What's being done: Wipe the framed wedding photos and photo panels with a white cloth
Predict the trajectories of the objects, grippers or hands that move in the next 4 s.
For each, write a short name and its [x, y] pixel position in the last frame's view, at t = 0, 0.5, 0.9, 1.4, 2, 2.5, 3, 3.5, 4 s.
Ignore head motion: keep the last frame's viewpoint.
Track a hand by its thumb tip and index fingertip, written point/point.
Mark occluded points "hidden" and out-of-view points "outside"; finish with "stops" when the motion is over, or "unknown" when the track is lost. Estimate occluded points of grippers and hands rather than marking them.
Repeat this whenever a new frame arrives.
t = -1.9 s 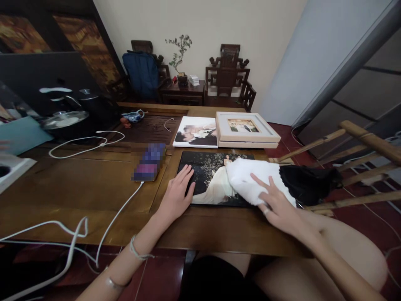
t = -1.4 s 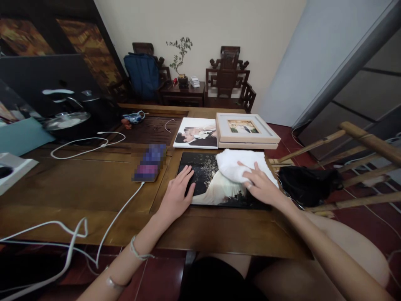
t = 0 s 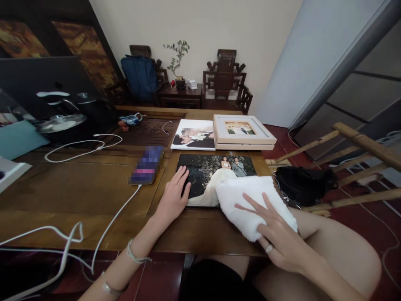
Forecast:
white cloth: [254, 205] [235, 159] [223, 193] [220, 160] [236, 181] [210, 168] [251, 189] [208, 157] [244, 159]
right hand: [262, 233]/[257, 240] [227, 172]/[220, 170] [222, 223]/[211, 222] [212, 173]/[205, 171] [237, 201]/[231, 204] [205, 187]/[197, 188] [254, 211]/[250, 217] [203, 167]/[196, 168] [242, 171]/[236, 173]

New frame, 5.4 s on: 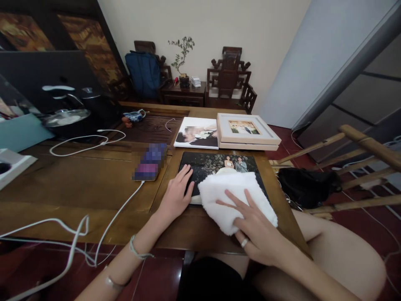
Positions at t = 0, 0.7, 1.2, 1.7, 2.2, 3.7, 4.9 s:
white cloth: [236, 198] [252, 182] [241, 172] [227, 191] [225, 162] [236, 160] [249, 175]
right hand: [242, 230]/[232, 234] [252, 206]/[246, 211] [240, 188]/[233, 190] [224, 220]/[214, 222] [218, 178]/[211, 177] [231, 171]/[224, 171] [248, 195]/[243, 198]

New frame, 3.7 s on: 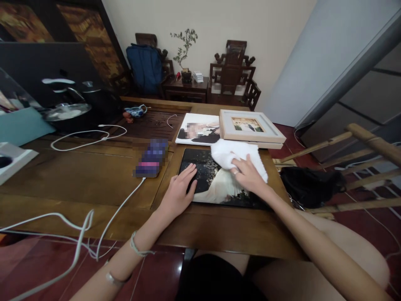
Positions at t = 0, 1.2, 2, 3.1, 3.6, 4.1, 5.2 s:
white cloth: [239, 158] [253, 174] [245, 162] [224, 162] [248, 190] [215, 162] [308, 153]
dark wedding photo panel with white back and stand: [224, 177] [224, 177] [224, 177] [224, 177] [224, 177] [224, 177] [265, 158]
left hand: [195, 181]/[200, 169] [195, 181]/[199, 170] [195, 182]/[199, 170] [190, 175]/[192, 159] [194, 178]/[195, 164] [183, 169]/[186, 158] [169, 159]/[171, 137]
right hand: [233, 169]/[226, 169] [251, 194]/[246, 197] [237, 177]/[230, 178] [216, 180]/[208, 178] [253, 214]/[249, 220] [204, 173]/[199, 172] [275, 184]/[298, 173]

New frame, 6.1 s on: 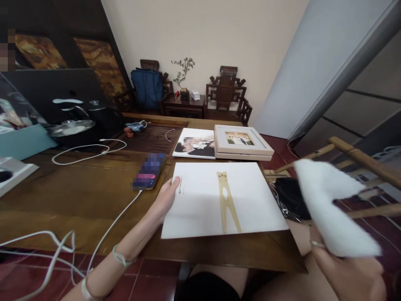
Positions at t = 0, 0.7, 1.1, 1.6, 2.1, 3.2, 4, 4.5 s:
white cloth: hidden [262, 212] [261, 212] [262, 212] [263, 224] [261, 219] [265, 223] [242, 170]
left hand: [181, 177]/[185, 178] [190, 178]/[186, 176] [191, 192]/[182, 177] [189, 193]/[185, 178] [191, 196]/[194, 180] stops

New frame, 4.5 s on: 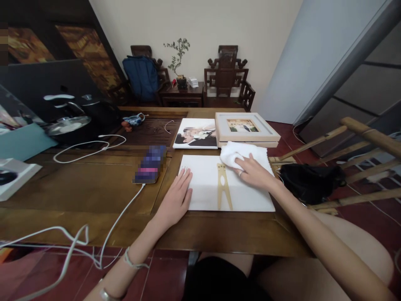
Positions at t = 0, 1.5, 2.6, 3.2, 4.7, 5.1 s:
white cloth: [246, 159] [231, 184] [219, 165] [220, 163] [252, 160] [265, 207]
right hand: [239, 170]/[232, 169] [227, 209]/[213, 205] [203, 184]/[198, 180] [207, 179]/[199, 173] [256, 171]/[248, 174] [274, 236]/[263, 243]

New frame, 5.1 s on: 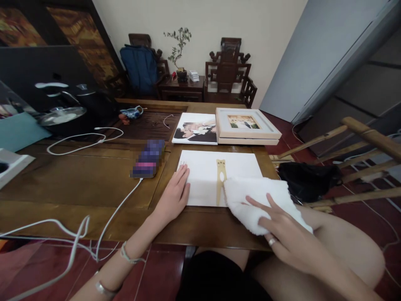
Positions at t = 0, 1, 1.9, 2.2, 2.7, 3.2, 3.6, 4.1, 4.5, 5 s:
white cloth: [264, 204] [262, 202] [266, 212] [248, 172] [234, 198] [222, 158] [222, 201] [217, 157] [223, 202] [206, 165]
right hand: [273, 233]/[261, 239] [267, 227]/[261, 236] [271, 237]/[269, 247] [243, 185]/[242, 190] [224, 219]/[213, 218] [212, 172]/[206, 169] [203, 224]/[198, 224] [206, 172]/[197, 167] [206, 226]/[201, 226] [189, 184]/[186, 180]

